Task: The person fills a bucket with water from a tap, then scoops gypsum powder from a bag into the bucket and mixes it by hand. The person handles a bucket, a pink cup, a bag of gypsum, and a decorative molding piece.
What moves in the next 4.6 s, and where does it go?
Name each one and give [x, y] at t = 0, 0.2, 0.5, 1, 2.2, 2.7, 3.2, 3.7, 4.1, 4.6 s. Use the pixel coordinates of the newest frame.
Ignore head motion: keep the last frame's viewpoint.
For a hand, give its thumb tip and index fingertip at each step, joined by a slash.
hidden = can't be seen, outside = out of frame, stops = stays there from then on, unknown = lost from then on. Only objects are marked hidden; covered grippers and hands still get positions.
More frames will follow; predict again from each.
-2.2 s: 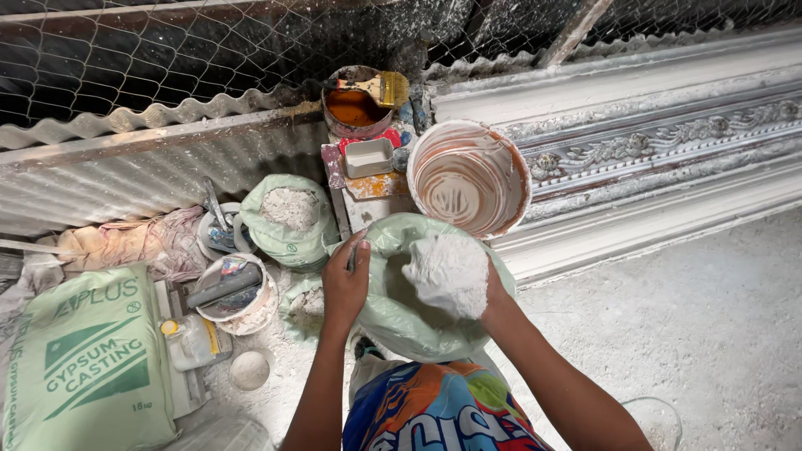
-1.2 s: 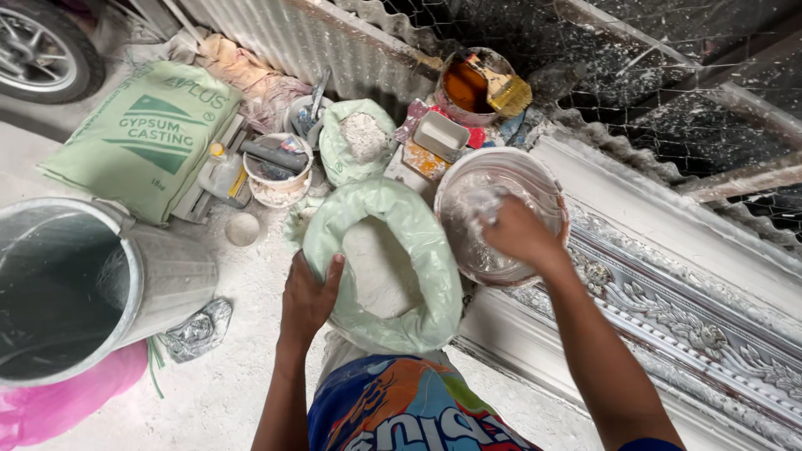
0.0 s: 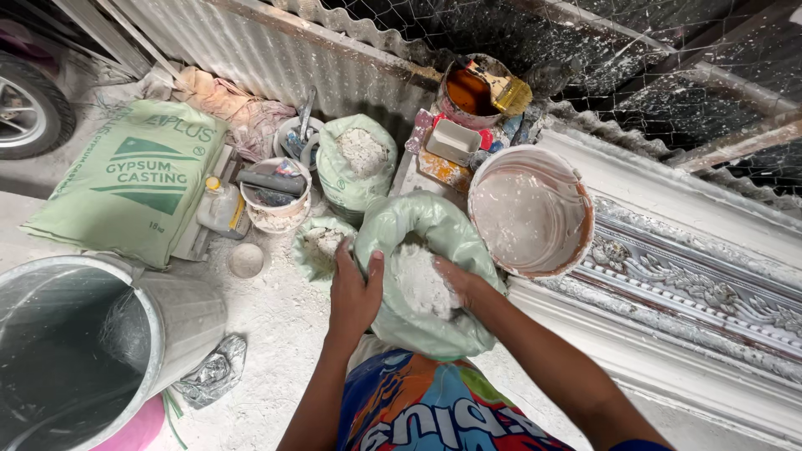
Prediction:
open green gypsum bag: [426, 276] [429, 275] [429, 278] [429, 278] [435, 277] [434, 280] [442, 281] [432, 288] [429, 282] [424, 283]
left hand: [378, 255]/[353, 241] [380, 246]/[356, 221] [372, 233]/[354, 213] [376, 230]/[352, 212] [377, 244]/[359, 233] [381, 245]/[364, 231] [374, 241]/[357, 227] [379, 245]/[355, 228] [376, 278]/[336, 260] [378, 306]/[337, 299]
right hand: [418, 259]/[398, 271] [423, 250]/[399, 258] [446, 240]/[425, 242] [535, 192]/[523, 193] [417, 315]/[418, 305] [392, 293]/[390, 277] [444, 318]/[441, 314] [410, 256]/[395, 270] [406, 254]/[391, 260] [392, 279]/[378, 287]

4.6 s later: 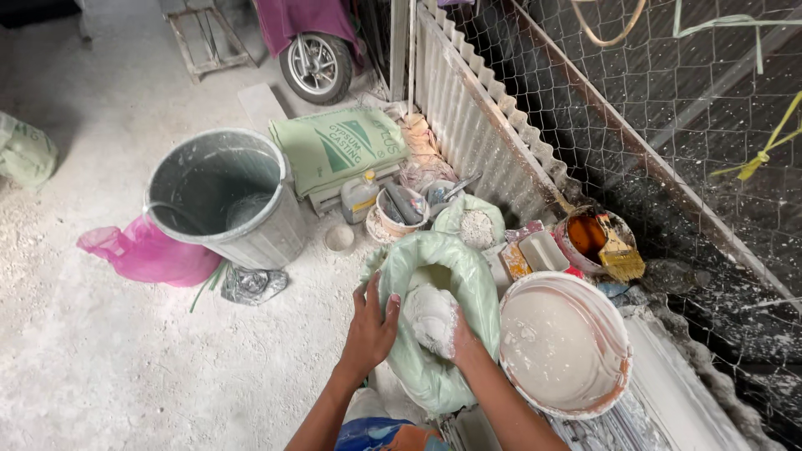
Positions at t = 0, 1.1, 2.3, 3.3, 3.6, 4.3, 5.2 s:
open green gypsum bag: [439, 319] [440, 324] [446, 334] [442, 335] [441, 336] [441, 335] [447, 336]
left hand: [395, 299]/[376, 272] [408, 282]/[390, 256] [413, 306]/[407, 278] [416, 289]/[411, 269] [412, 278]/[406, 259] [416, 274]/[404, 255] [417, 300]/[413, 297]
right hand: [421, 309]/[407, 304] [584, 340]/[583, 333] [418, 312]/[427, 313] [445, 326]/[423, 325] [446, 318]/[430, 307] [580, 343]/[576, 341] [415, 315]/[424, 304]

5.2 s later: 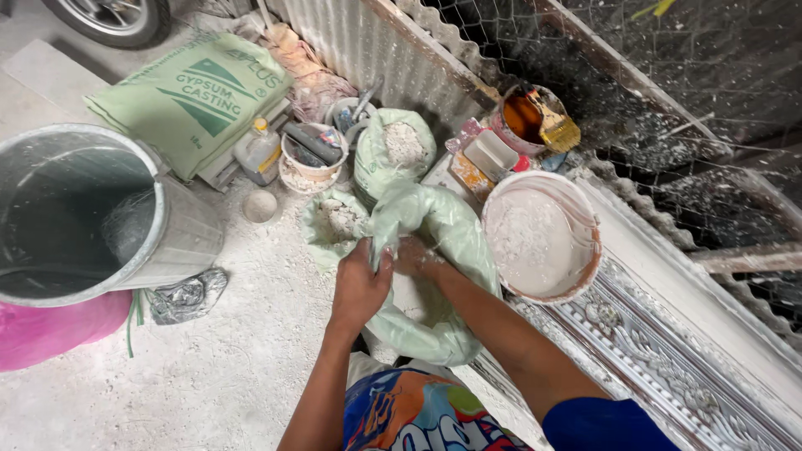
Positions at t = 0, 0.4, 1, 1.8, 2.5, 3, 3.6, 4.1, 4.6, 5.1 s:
left hand: [387, 252]/[380, 249] [388, 242]/[382, 241] [380, 233]/[360, 215] [386, 226]/[364, 205] [389, 236]/[376, 212] [392, 237]/[380, 215] [394, 231]/[383, 211] [392, 225]/[378, 205] [385, 217]/[370, 201] [386, 223]/[363, 205]
right hand: [378, 256]/[380, 240] [405, 313]/[396, 315] [431, 260]/[413, 257] [553, 236]/[550, 227] [394, 302]/[403, 293] [385, 260]/[395, 254] [412, 303]/[397, 303] [445, 259]/[414, 255] [551, 222]/[538, 217] [532, 246]/[526, 226]

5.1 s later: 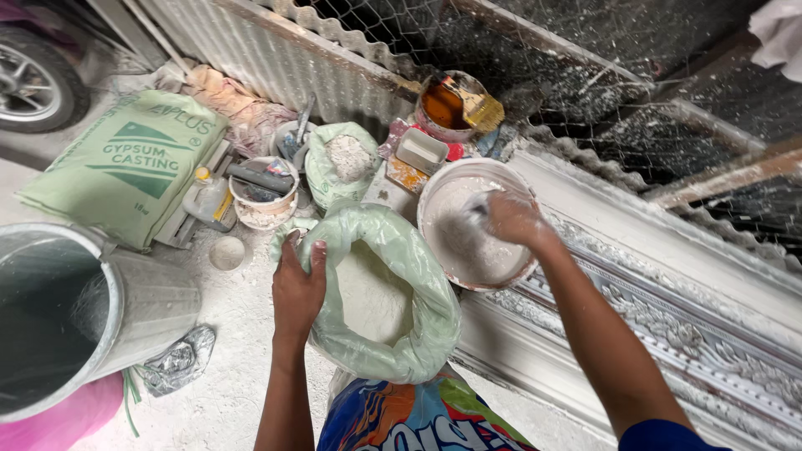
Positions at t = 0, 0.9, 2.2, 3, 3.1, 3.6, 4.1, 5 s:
left hand: [321, 247]/[297, 234] [331, 272]/[308, 265] [321, 275]/[299, 261] [326, 271]/[302, 257] [326, 272]/[302, 257] [327, 274]/[304, 259] [334, 273]/[311, 256] [328, 258]/[308, 245]
right hand: [478, 228]/[469, 209] [356, 329]/[357, 328] [485, 190]/[498, 187] [487, 208]/[497, 197] [488, 207]/[494, 199] [363, 204]/[362, 188] [343, 300]/[356, 293] [386, 263]/[366, 264]

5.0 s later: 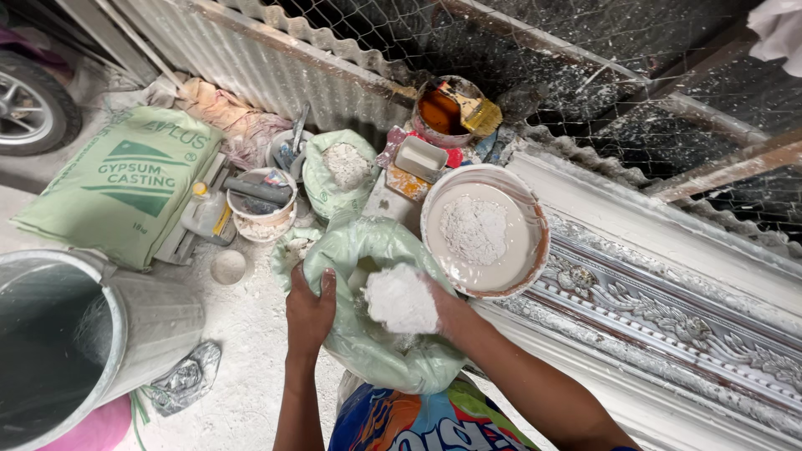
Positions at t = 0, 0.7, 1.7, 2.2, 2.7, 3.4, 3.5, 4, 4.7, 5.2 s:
open green gypsum bag: [386, 304] [386, 305] [393, 274] [355, 345] [300, 400] [255, 445] [240, 444] [199, 408] [198, 391] [198, 391]
left hand: [330, 272]/[309, 260] [330, 271]/[307, 258] [304, 286]/[294, 272] [255, 434]/[229, 417] outside outside outside [156, 443]/[156, 441] [178, 431]/[181, 428] [288, 372]/[288, 363]
right hand: [389, 274]/[369, 276] [483, 201]/[493, 194] [445, 238]/[447, 222] [390, 294]/[384, 278] [302, 362]/[293, 332] [252, 414]/[252, 394] [218, 411]/[215, 403] [185, 389]/[186, 378] [245, 374]/[246, 367] [356, 352]/[350, 343]

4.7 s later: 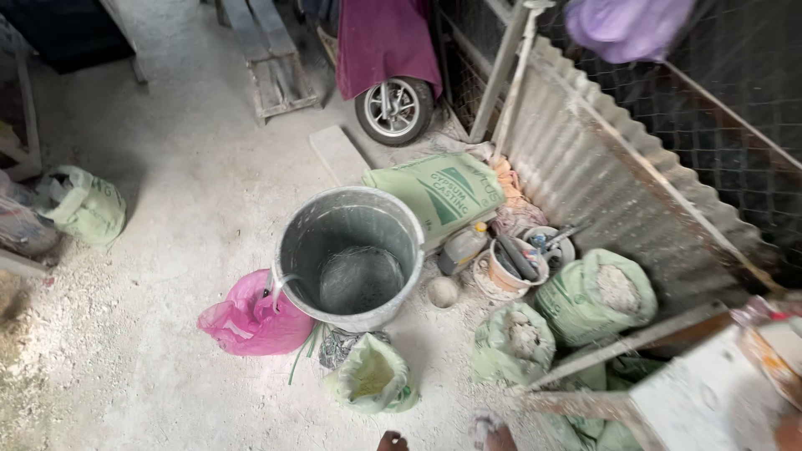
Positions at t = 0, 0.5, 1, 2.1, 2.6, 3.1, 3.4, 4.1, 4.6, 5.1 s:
plaster-coated orange mixing bucket: [779, 348] [779, 348] [779, 348] [766, 438] [706, 419] [658, 410] [665, 413] [686, 418] [693, 425] [685, 426]
left hand: [411, 405]/[406, 403] [555, 442]/[548, 432] [655, 430]/[648, 413] [764, 432]/[737, 433] [720, 431]/[705, 440] [674, 440]/outside outside [685, 446]/[667, 450] outside [664, 415]/[632, 400]
right hand: [474, 404]/[468, 396] outside outside outside outside/[800, 402] [750, 381]/[745, 376] [759, 382]/[753, 371] [716, 418]/[704, 389] [728, 449]/[709, 436] [784, 440]/[777, 423]

